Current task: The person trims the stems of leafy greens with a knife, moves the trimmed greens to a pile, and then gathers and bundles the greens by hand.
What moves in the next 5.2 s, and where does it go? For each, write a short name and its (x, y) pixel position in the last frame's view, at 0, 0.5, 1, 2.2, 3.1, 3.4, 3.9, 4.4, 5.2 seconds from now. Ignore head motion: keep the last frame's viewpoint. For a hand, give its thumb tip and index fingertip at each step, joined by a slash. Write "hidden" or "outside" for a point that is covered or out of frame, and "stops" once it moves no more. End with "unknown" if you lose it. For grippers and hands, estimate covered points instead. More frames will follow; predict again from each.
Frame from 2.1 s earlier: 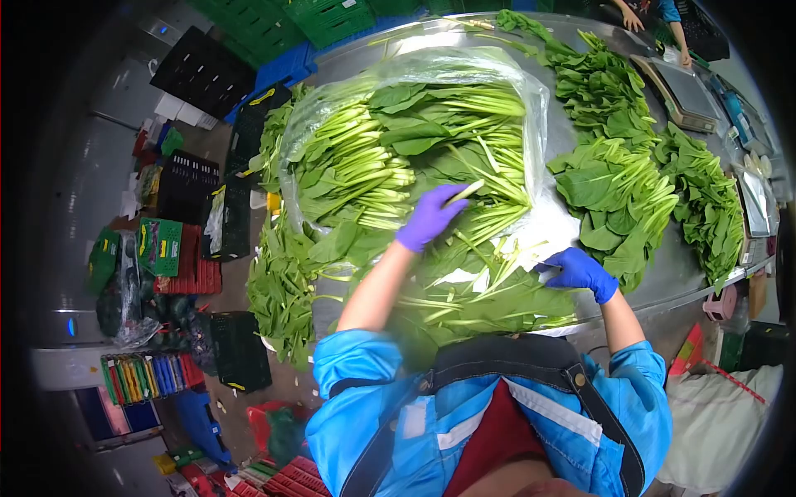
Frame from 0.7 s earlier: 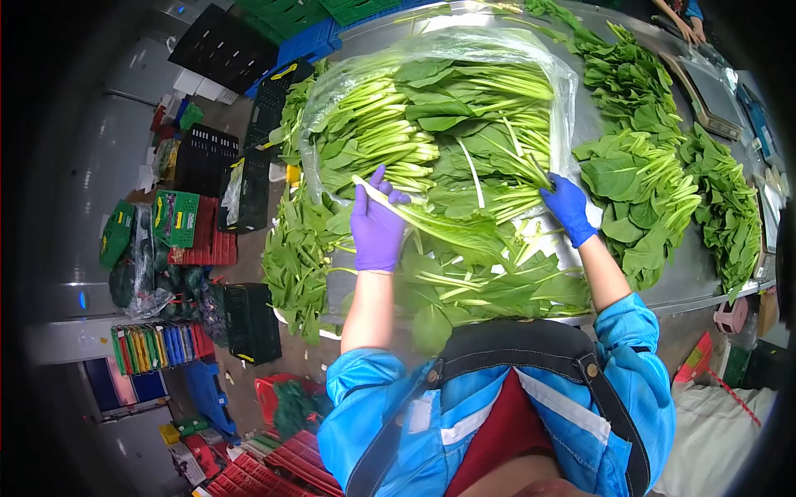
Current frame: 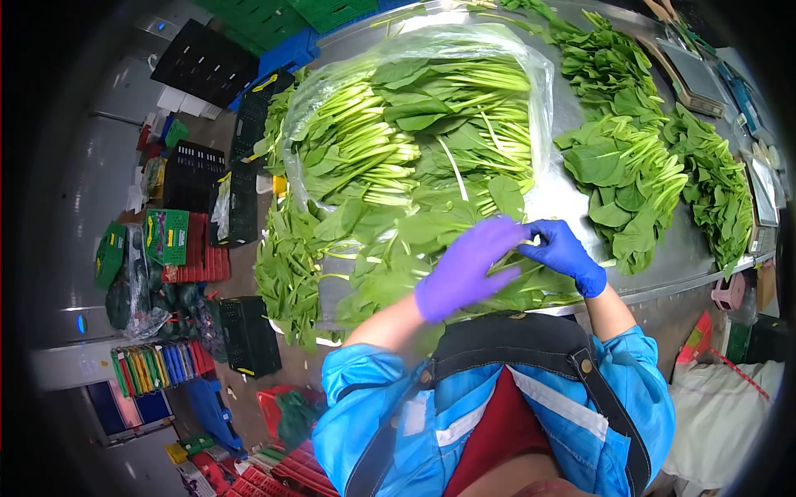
curved knife with wooden handle: (530, 241) (522, 251) (561, 235) (527, 240) (522, 249) (513, 275) (522, 203) (525, 158) (540, 201)
bunch of leafy greens: (442, 255) (452, 292) (440, 281) (437, 276) (440, 287) (431, 286) (356, 222) (355, 260) (410, 262)
left hand: (520, 284)/(531, 247) (511, 252)/(503, 240) (452, 222)/(459, 219) (495, 269)/(497, 240) (502, 283)/(498, 245) (486, 292)/(489, 264) (275, 229)/(284, 192) (286, 228)/(294, 192) (425, 231)/(420, 207)
right hand: (522, 248)/(517, 232) (520, 259)/(515, 237) (551, 267)/(551, 271) (523, 242)/(509, 221) (495, 277)/(493, 253) (495, 292)/(507, 282) (529, 234)/(528, 230) (522, 165)/(526, 158) (520, 186)/(522, 175)

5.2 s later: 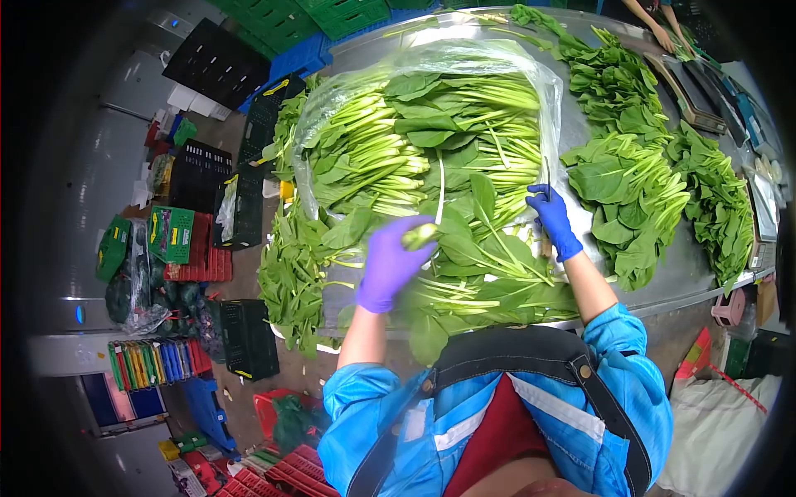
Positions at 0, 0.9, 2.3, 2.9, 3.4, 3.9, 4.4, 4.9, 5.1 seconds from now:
curved knife with wooden handle: (545, 217) (509, 256) (523, 232) (519, 238) (514, 190) (514, 205) (567, 168) (516, 231) (527, 225)
bunch of leafy greens: (417, 273) (432, 288) (440, 292) (436, 291) (428, 288) (430, 280) (432, 290) (444, 306) (439, 291)
left hand: (432, 244)/(428, 220) (495, 269)/(492, 253) (496, 284)/(514, 266) (490, 279)/(493, 262) (433, 264)/(428, 205) (425, 256)/(420, 213) (479, 268)/(484, 251) (491, 291)/(507, 282) (480, 275)/(485, 258)
right hand: (525, 202)/(528, 191) (512, 258)/(498, 235) (505, 235)/(511, 251) (524, 245)/(509, 219) (516, 196)/(519, 192) (507, 200)/(504, 199) (528, 175)/(534, 180) (493, 220)/(492, 234) (519, 237)/(513, 209)

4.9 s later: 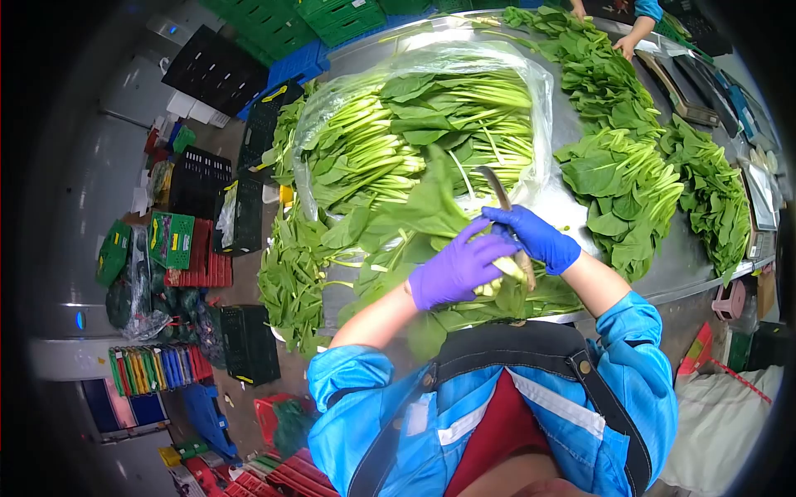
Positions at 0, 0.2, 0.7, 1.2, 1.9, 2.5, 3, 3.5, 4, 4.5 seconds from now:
curved knife with wooden handle: (510, 221) (521, 216) (510, 226) (524, 236) (538, 168) (521, 185) (468, 183) (392, 130) (373, 174) (472, 212)
bunch of leafy greens: (442, 296) (436, 281) (440, 285) (429, 281) (407, 262) (422, 267) (379, 276) (377, 262) (377, 257) (399, 299)
handful of loose leafy greens: hidden hidden hidden hidden hidden hidden hidden (344, 175) (322, 190) (399, 247)
left hand: (487, 280)/(503, 271) (475, 265)/(480, 248) (478, 280)/(486, 262) (459, 269)/(465, 254) (382, 229)/(358, 180) (426, 236)/(425, 201) (361, 250)/(352, 210) (360, 217)/(370, 201) (360, 222)/(366, 206) (407, 275)/(410, 252)
right hand: (487, 211)/(487, 225) (513, 228)/(506, 200) (510, 239)/(499, 217) (509, 238)/(511, 229) (531, 172)/(537, 164) (510, 192)/(509, 175) (456, 192)/(454, 175) (380, 150)/(394, 128) (363, 199)/(367, 175) (465, 228)/(467, 201)

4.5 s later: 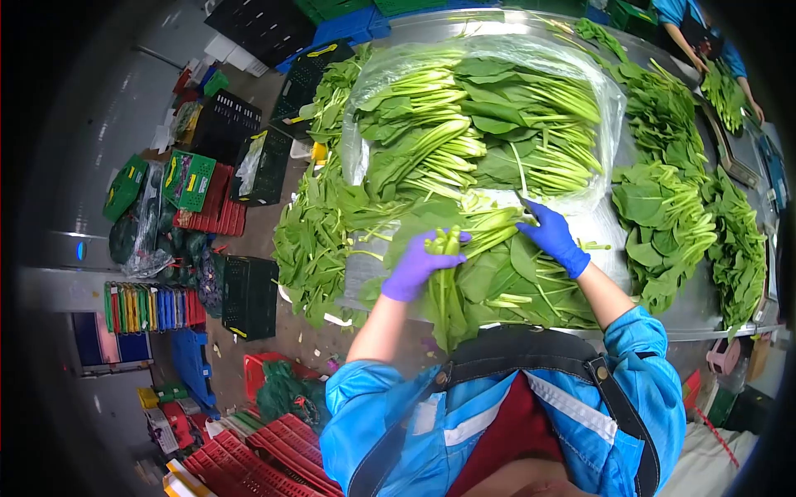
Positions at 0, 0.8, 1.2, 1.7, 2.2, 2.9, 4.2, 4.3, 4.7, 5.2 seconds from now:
curved knife with wooden handle: (527, 211) (536, 218) (525, 242) (530, 252) (558, 259) (560, 246) hidden hidden (708, 216) (557, 271)
bunch of leafy greens: (448, 286) (455, 282) (469, 286) (486, 293) (493, 296) (493, 295) (672, 207) (677, 213) (665, 236) (674, 253)
handful of loose leafy greens: (460, 232) (487, 224) stops
left hand: (462, 263)/(467, 239) (505, 278)/(505, 264) (504, 280)/(507, 264) (513, 298)/(514, 272) (520, 304)/(529, 277) (518, 302)/(529, 280) (562, 173)/(553, 157) (548, 191)/(542, 176) (496, 318)/(504, 282) (507, 247)/(507, 238)
right hand: (518, 226)/(524, 199) (528, 233)/(528, 217) (525, 261)/(520, 242) (541, 258)/(524, 229) (536, 265)/(531, 239) (543, 261)/(534, 248) (673, 204)/(668, 196) (681, 200)/(691, 197) (692, 205)/(715, 208) (545, 261)/(523, 264)

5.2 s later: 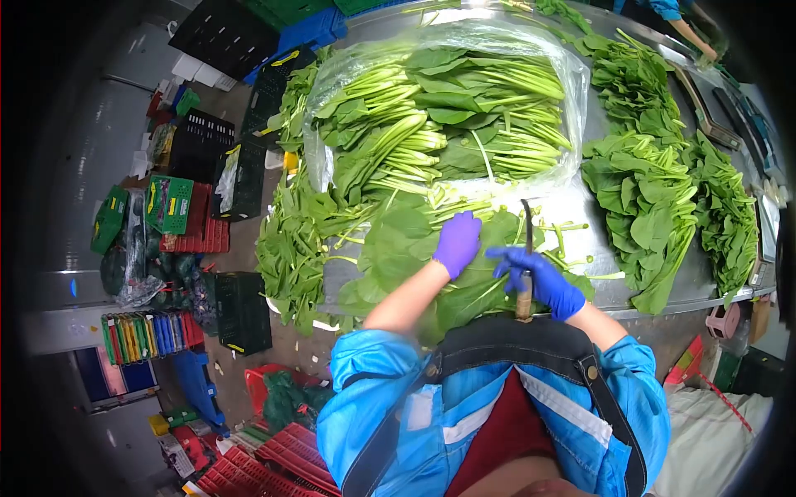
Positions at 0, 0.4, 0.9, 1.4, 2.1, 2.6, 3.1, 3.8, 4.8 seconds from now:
curved knife with wooden handle: (527, 258) (520, 240) (494, 243) (508, 236) (537, 244) (540, 238) (512, 237) (532, 238) (539, 236)
bunch of leafy greens: (442, 255) (447, 263) (454, 273) (454, 279) (457, 285) (439, 237) (432, 262) (448, 276) (423, 218)
left hand: (477, 237)/(476, 228) (458, 238)/(461, 218) (481, 258)/(483, 244) (486, 268)/(484, 257) (503, 275)/(511, 238) (470, 224)/(469, 216) (484, 259)/(482, 237) (485, 269)/(478, 250) (471, 214)/(465, 205)
right hand: (513, 249)/(492, 254) (512, 249)/(499, 234) (507, 250)/(482, 226) (508, 243)/(497, 220) (508, 268)/(503, 262) (525, 240)/(519, 228) (515, 240)/(503, 217) (506, 255)/(495, 230) (523, 239)/(522, 223)

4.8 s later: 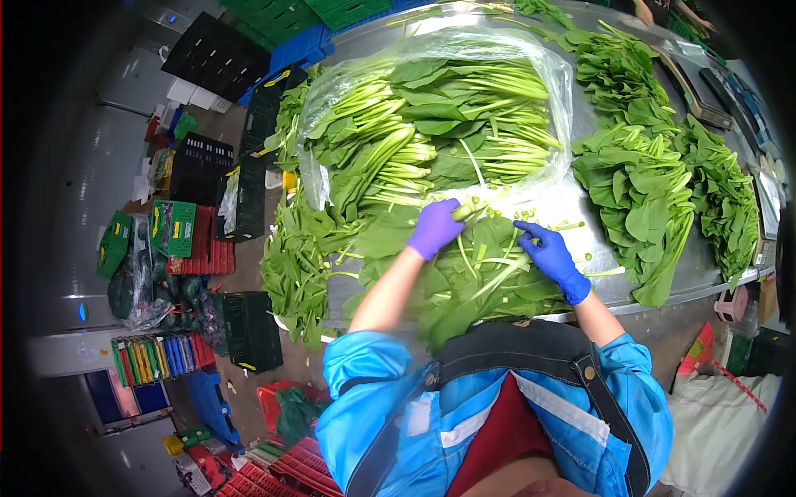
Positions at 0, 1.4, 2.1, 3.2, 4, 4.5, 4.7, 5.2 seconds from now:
curved knife with wooden handle: (532, 239) (516, 216) (534, 213) (543, 215) (534, 202) (526, 204) (517, 207) (523, 197)
bunch of leafy greens: (417, 230) (428, 259) (354, 167) (429, 250) (332, 171) (352, 156) (354, 177) (388, 239)
left hand: (464, 222)/(457, 214) (486, 255)/(483, 229) (399, 150)/(395, 144) (463, 263)/(469, 251) (383, 153)/(387, 142) (388, 153)/(393, 142) (398, 183)/(396, 164) (450, 245)/(449, 221)
right hand: (517, 243)/(515, 227) (508, 227)/(519, 229) (514, 217)/(503, 208) (505, 232)/(490, 207) (523, 213)/(530, 182) (518, 213)/(519, 193) (503, 210)/(500, 188) (496, 196)/(487, 205)

